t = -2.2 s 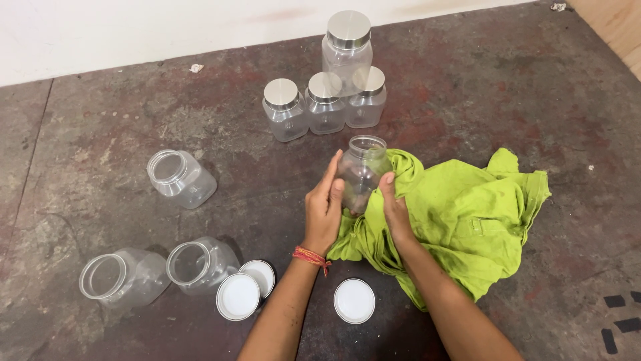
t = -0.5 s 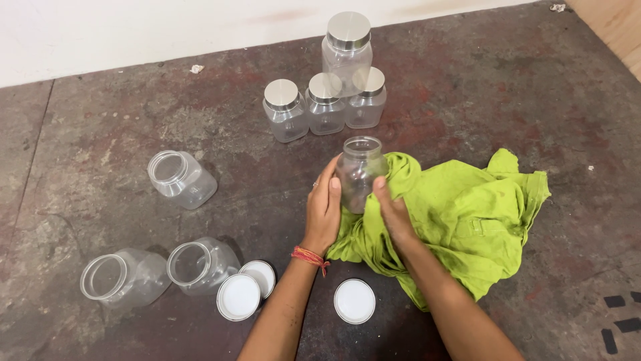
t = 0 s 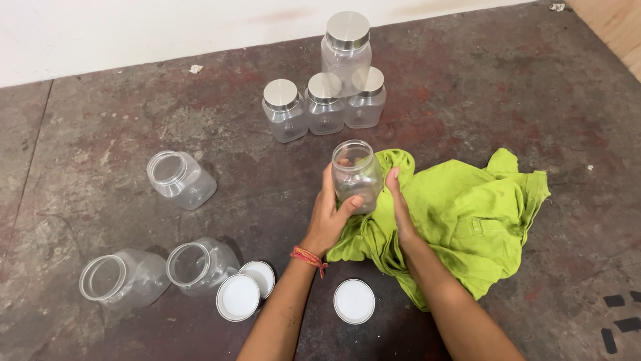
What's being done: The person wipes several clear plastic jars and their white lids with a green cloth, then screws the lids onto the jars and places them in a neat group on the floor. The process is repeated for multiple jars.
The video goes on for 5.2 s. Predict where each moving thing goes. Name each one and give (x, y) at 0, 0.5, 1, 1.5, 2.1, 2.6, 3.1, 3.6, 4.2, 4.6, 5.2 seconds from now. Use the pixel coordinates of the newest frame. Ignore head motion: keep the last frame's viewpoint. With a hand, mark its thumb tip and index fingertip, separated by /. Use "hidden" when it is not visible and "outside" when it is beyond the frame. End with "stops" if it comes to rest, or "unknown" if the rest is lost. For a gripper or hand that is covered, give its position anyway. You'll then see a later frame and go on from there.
small clear plastic jar: (357, 178) (345, 172) (316, 165) (311, 172) stops
silver lid with white inside: (354, 301) (354, 301) (354, 301) (354, 301) (354, 301) (362, 235) (380, 185) (369, 179) (363, 182) (357, 179) (356, 179)
left hand: (360, 197)/(341, 157) (356, 188)/(324, 153) (339, 175)/(292, 156) (354, 180)/(330, 165) (356, 286)/(368, 237) (350, 219)/(362, 207) (373, 186)/(376, 168) (376, 191)/(363, 165) (368, 188)/(366, 165) (359, 182)/(365, 165) (362, 187)/(361, 162)
right hand: (399, 168)/(359, 179) (378, 175)/(355, 187) (382, 171)/(383, 169) (399, 166)/(404, 163) (397, 167)/(399, 166) (401, 162)/(436, 159) (383, 182)/(397, 163) (388, 175)/(376, 165) (374, 184)/(375, 169) (367, 184)/(372, 179) (371, 182)/(365, 179)

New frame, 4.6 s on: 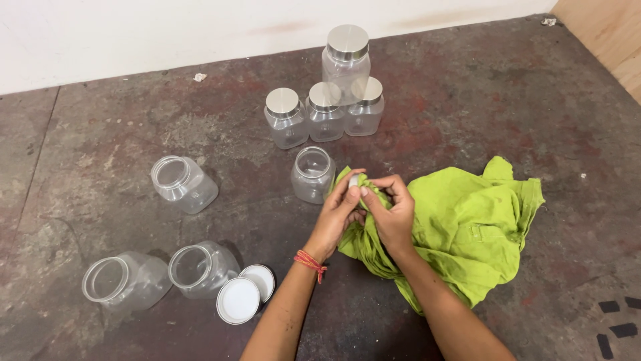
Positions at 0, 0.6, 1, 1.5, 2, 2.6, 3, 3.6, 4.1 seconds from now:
left hand: (358, 188)/(364, 171) (360, 193)/(359, 168) (365, 199)/(362, 170) (352, 188)/(353, 165) (349, 184)/(359, 176) (364, 197)/(362, 174) (361, 193)/(359, 173) (342, 182)/(359, 180) (365, 200)/(355, 197)
right hand: (365, 190)/(370, 185) (369, 188)/(363, 184) (370, 189)/(369, 186) (364, 195)/(358, 179) (376, 203)/(363, 200) (376, 195)/(369, 182) (377, 190)/(363, 195) (367, 186)/(373, 172) (376, 182)/(380, 168)

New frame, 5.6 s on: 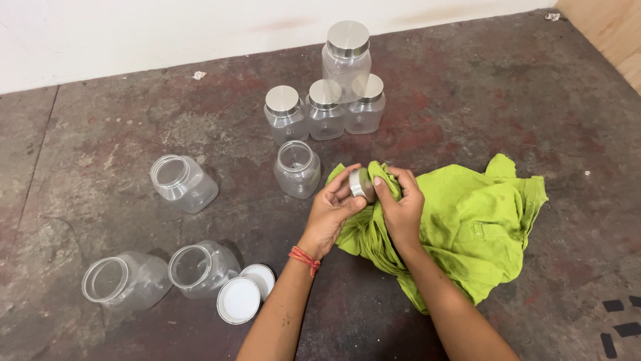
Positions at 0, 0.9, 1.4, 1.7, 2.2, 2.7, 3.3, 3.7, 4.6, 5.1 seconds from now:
silver lid with white inside: (362, 186) (347, 175) (365, 188) (348, 178) (355, 181) (365, 191) (354, 183) (348, 177) (363, 187) (352, 181)
left hand: (365, 201)/(357, 165) (355, 191)/(343, 159) (369, 208)/(362, 168) (358, 192)/(346, 158) (361, 196)/(351, 161) (371, 210)/(363, 168) (363, 201)/(353, 162) (358, 195)/(345, 158) (364, 201)/(361, 170) (362, 200)/(351, 164)
right hand: (377, 179)/(381, 171) (366, 185)/(370, 175) (379, 177)/(383, 169) (361, 190)/(366, 179) (371, 181)/(376, 173) (373, 181)/(380, 174) (363, 187)/(371, 177) (363, 185)/(371, 175) (373, 179)/(380, 170) (362, 188)/(370, 174)

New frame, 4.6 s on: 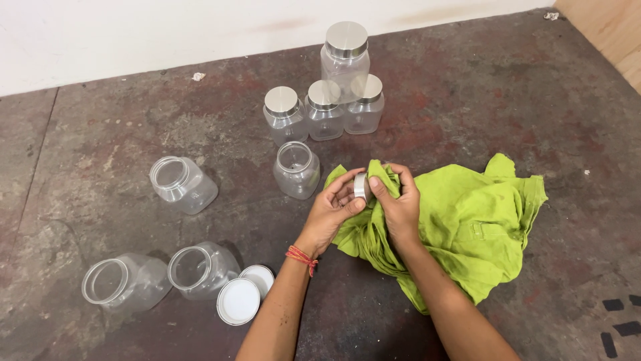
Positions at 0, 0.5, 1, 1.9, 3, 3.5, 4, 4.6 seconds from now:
silver lid with white inside: (363, 188) (352, 181) (348, 178) hidden (366, 186) stops
left hand: (364, 201)/(361, 170) (362, 200)/(351, 164) (357, 194)/(345, 160) (365, 198)/(354, 163) (373, 208)/(362, 169) (374, 207)/(366, 172) (373, 206)/(365, 172) (372, 205)/(362, 168)
right hand: (373, 179)/(380, 170) (362, 188)/(370, 174) (363, 187)/(367, 177) (362, 193)/(360, 180) (370, 186)/(380, 168) (372, 185)/(383, 169) (373, 182)/(376, 171) (373, 183)/(381, 167)

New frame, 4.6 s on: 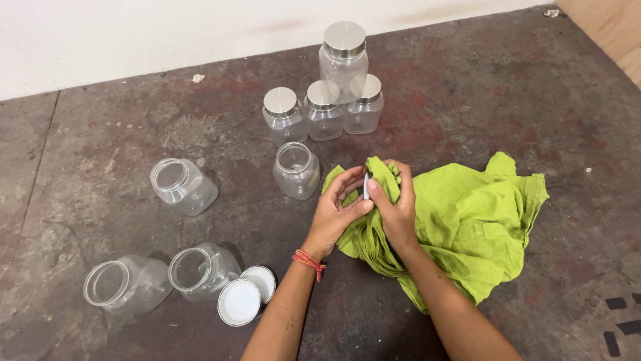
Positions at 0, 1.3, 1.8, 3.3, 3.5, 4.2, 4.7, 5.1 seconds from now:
silver lid with white inside: (368, 187) (362, 186) (360, 184) (365, 187) (363, 187) (356, 180) (360, 183) (361, 183)
left hand: (372, 205)/(361, 168) (366, 201)/(358, 166) (365, 202)/(347, 173) (371, 210)/(362, 169) (371, 210)/(361, 169) (346, 180)/(356, 171) (358, 188)/(363, 169) (365, 195)/(358, 165)
right hand: (372, 183)/(381, 167) (374, 177)/(372, 167) (378, 174)/(376, 166) (376, 190)/(371, 184) (378, 187)/(367, 191) (365, 203)/(359, 188) (371, 191)/(379, 179) (371, 195)/(372, 186)

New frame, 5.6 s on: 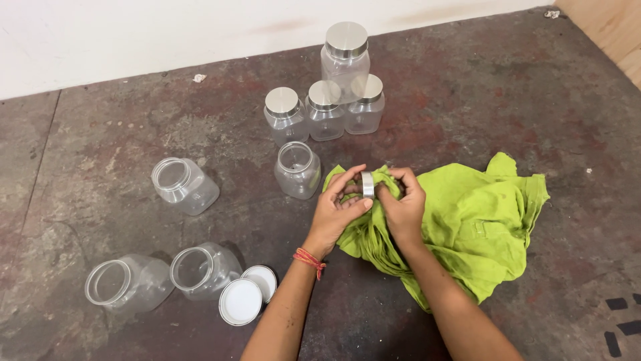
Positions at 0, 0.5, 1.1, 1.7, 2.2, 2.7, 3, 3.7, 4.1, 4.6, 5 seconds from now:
small clear plastic jar: (297, 170) (297, 170) (297, 170) (297, 170) (298, 172) (304, 172) (317, 172) (330, 173) stops
silver lid with white inside: (368, 186) (369, 187) (367, 188) (316, 168) (294, 160) (300, 158) (342, 171) (364, 182) (361, 188) (362, 182) (358, 183)
left hand: (371, 204)/(364, 166) (373, 207)/(367, 170) (372, 209)/(364, 171) (333, 182)/(304, 156) (316, 173)/(292, 149) (324, 186)/(299, 151) (333, 192)/(349, 165) (345, 192)/(352, 167) (344, 192)/(351, 165) (346, 192)/(357, 172) (342, 193)/(355, 170)
right hand: (379, 184)/(384, 176) (383, 185)/(386, 176) (383, 195)/(376, 188) (400, 178)/(392, 165) (395, 178)/(388, 162) (392, 188)/(380, 181) (382, 184)/(372, 187) (356, 194)/(365, 172) (344, 209)/(365, 162) (351, 202)/(366, 162) (348, 200)/(363, 171)

